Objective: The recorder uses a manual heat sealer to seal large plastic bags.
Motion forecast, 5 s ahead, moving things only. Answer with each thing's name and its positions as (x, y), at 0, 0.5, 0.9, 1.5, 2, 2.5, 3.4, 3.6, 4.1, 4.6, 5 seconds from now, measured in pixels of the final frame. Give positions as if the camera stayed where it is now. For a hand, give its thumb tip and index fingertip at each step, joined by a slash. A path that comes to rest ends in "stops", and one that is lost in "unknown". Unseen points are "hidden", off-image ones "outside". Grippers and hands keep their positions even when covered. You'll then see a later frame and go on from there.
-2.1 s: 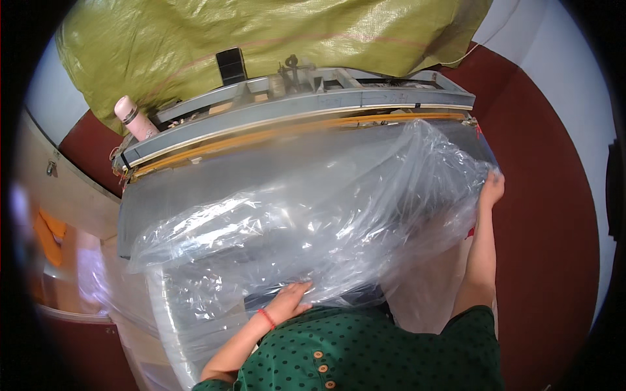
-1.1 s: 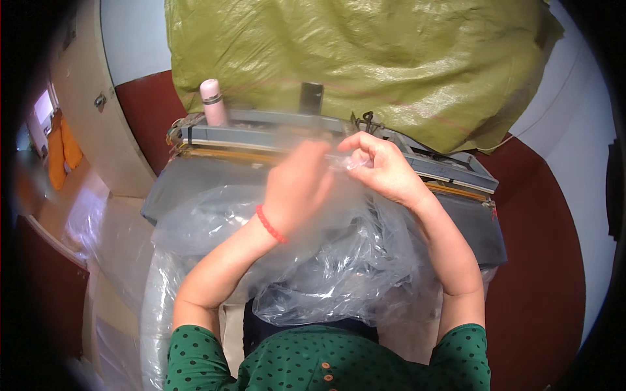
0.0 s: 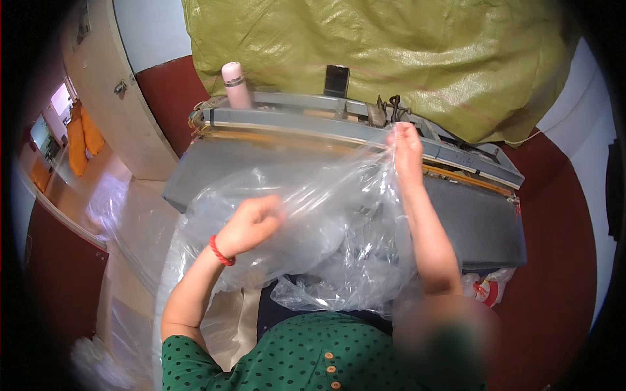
large clear plastic bag film: (313, 230) (335, 270) (306, 231) (359, 234) (394, 256) (411, 258) (329, 253) (338, 250) (343, 250) (349, 254) (357, 250)
left hand: (274, 220)/(278, 219) (203, 294)/(207, 288) (102, 134)/(101, 133) (173, 155)/(167, 156) (440, 274)/(450, 262) (344, 265)/(367, 259) (140, 147)/(137, 146) (142, 134)/(142, 133) (278, 182)/(273, 171) (282, 174)/(278, 170) (281, 165)/(277, 162)
right hand: (398, 129)/(393, 131) (545, 312)/(545, 311) (536, 241)/(534, 241) (518, 232)/(521, 239) (512, 227)/(511, 234) (515, 227)/(514, 231) (516, 227)/(514, 232) (518, 229)/(516, 234) (519, 230)/(516, 235) (528, 236)/(524, 237) (538, 237)/(536, 234)

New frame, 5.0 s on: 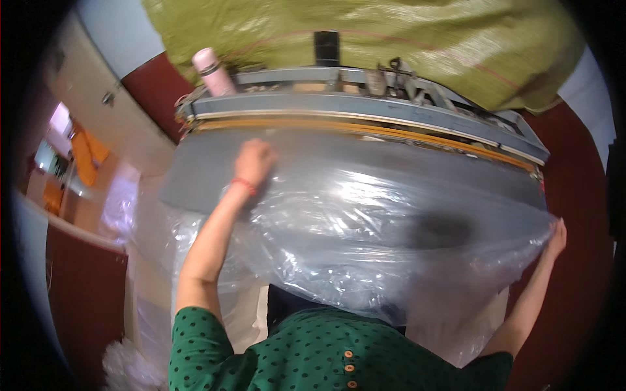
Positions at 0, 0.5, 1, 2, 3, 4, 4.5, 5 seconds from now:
large clear plastic bag film: (362, 239) (376, 214) (381, 210) (299, 233) (364, 226) (422, 243) (374, 263) (342, 254)
left hand: (269, 153)/(265, 151) (225, 128)/(225, 133) (219, 130)/(217, 131) (203, 198)/(204, 192) (190, 162)/(174, 151) (449, 301)/(455, 283) (270, 308)/(279, 281) (216, 207)/(218, 186)
right hand: (559, 217)/(557, 214) (512, 160)/(510, 164) (522, 165)/(520, 167) (281, 175)/(279, 164) (544, 230)/(545, 232) (541, 219)/(541, 221) stops

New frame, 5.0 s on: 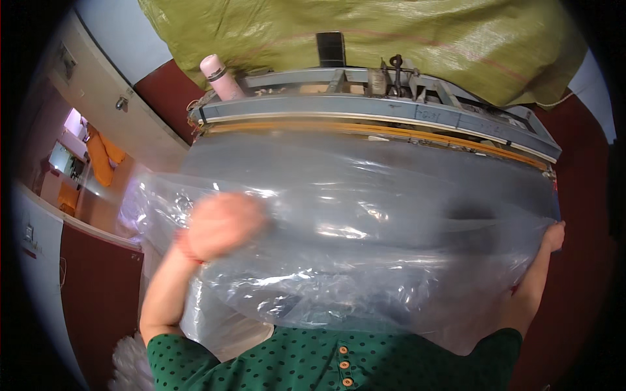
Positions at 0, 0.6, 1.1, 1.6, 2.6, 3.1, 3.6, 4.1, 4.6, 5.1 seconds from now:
large clear plastic bag film: (347, 254) (348, 236) (353, 226) (362, 236) (364, 235) (373, 237) (375, 214) (368, 211) (322, 212) (349, 236)
left hand: (220, 206)/(223, 185) (265, 169)/(260, 165) (260, 140)/(257, 134) (254, 139)/(259, 132) (292, 157)/(286, 155) (295, 145)/(291, 144) (227, 128)/(229, 133) (224, 127)/(225, 129) (192, 155)/(188, 151) (246, 245)/(255, 243)
right hand: (558, 221)/(560, 225) (557, 220)/(560, 224) (557, 221)/(560, 224) (558, 222)/(560, 226) (566, 231)/(564, 234) (576, 240)/(573, 241) (530, 162)/(529, 166) (537, 165)/(538, 166) (327, 134)/(334, 126) (505, 190)/(507, 194)

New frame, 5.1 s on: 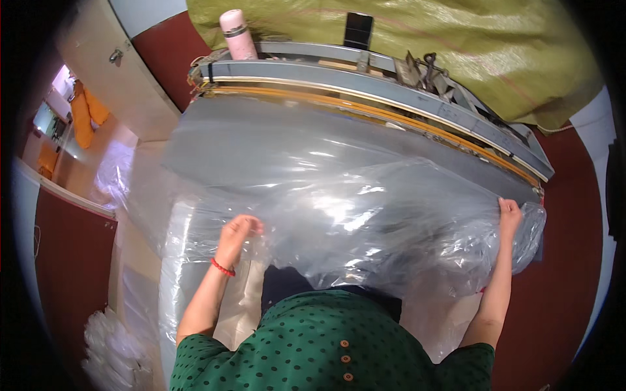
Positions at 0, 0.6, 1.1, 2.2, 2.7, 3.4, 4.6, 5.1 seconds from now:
large clear plastic bag film: (357, 220) (370, 229) (366, 227) (361, 217) (379, 199) (377, 198) (330, 203) (329, 204)
left hand: (249, 220)/(258, 218) (222, 179)/(250, 151) (252, 218)/(254, 218) (278, 124)/(273, 120) (250, 92)/(251, 98) (243, 95)/(241, 109) (366, 186)/(369, 165) (437, 240)/(447, 230)
right hand: (501, 198)/(501, 203) (523, 221)/(524, 226) (521, 220)/(522, 225) (527, 219)/(525, 226) (513, 168)/(512, 173) (517, 178)/(520, 178) (412, 121)/(408, 111) (493, 142)/(487, 141)

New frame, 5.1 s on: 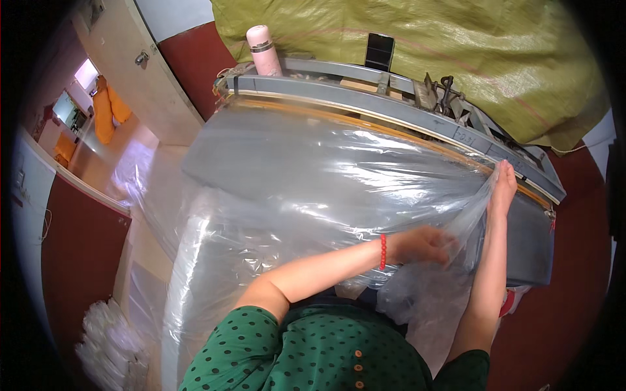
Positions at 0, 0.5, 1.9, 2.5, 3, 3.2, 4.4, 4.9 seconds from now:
large clear plastic bag film: (342, 220) (348, 262) (371, 244) (397, 231) (403, 216) (400, 216) (388, 253) (378, 242)
left hand: (445, 259)/(456, 250) (129, 216)/(123, 184) (306, 152)/(299, 147) (272, 118)/(276, 120) (267, 106)/(265, 111) (268, 106)/(273, 109) (286, 281)/(293, 267) (203, 176)/(206, 172)
right hand: (504, 163)/(499, 162) (539, 226)/(538, 229) (559, 258)/(554, 257) (561, 233)/(556, 233) (538, 200)/(536, 205) (547, 212)/(546, 213) (528, 234)/(529, 239) (528, 233)/(528, 239)

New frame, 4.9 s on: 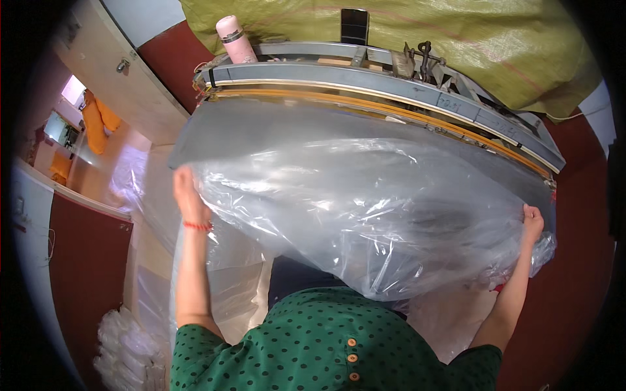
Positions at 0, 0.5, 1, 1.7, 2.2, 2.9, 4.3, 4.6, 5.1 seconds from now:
large clear plastic bag film: (367, 220) (363, 219) (364, 233) (358, 228) (360, 218) (377, 199) (345, 218) (332, 228) (370, 245)
left hand: (188, 170)/(191, 166) (264, 235)/(268, 225) (265, 193)/(266, 179) (250, 167)/(247, 163) (277, 142)/(274, 135) (248, 97)/(249, 103) (298, 161)/(303, 158) (307, 171)/(304, 154) (227, 213)/(229, 213)
right hand: (528, 205)/(529, 212) (528, 207)/(529, 213) (530, 207)/(531, 214) (530, 207)/(531, 213) (532, 208)/(532, 214) (522, 163)/(520, 166) (399, 149)/(408, 115) (343, 139)/(341, 143) (562, 160)/(556, 157)

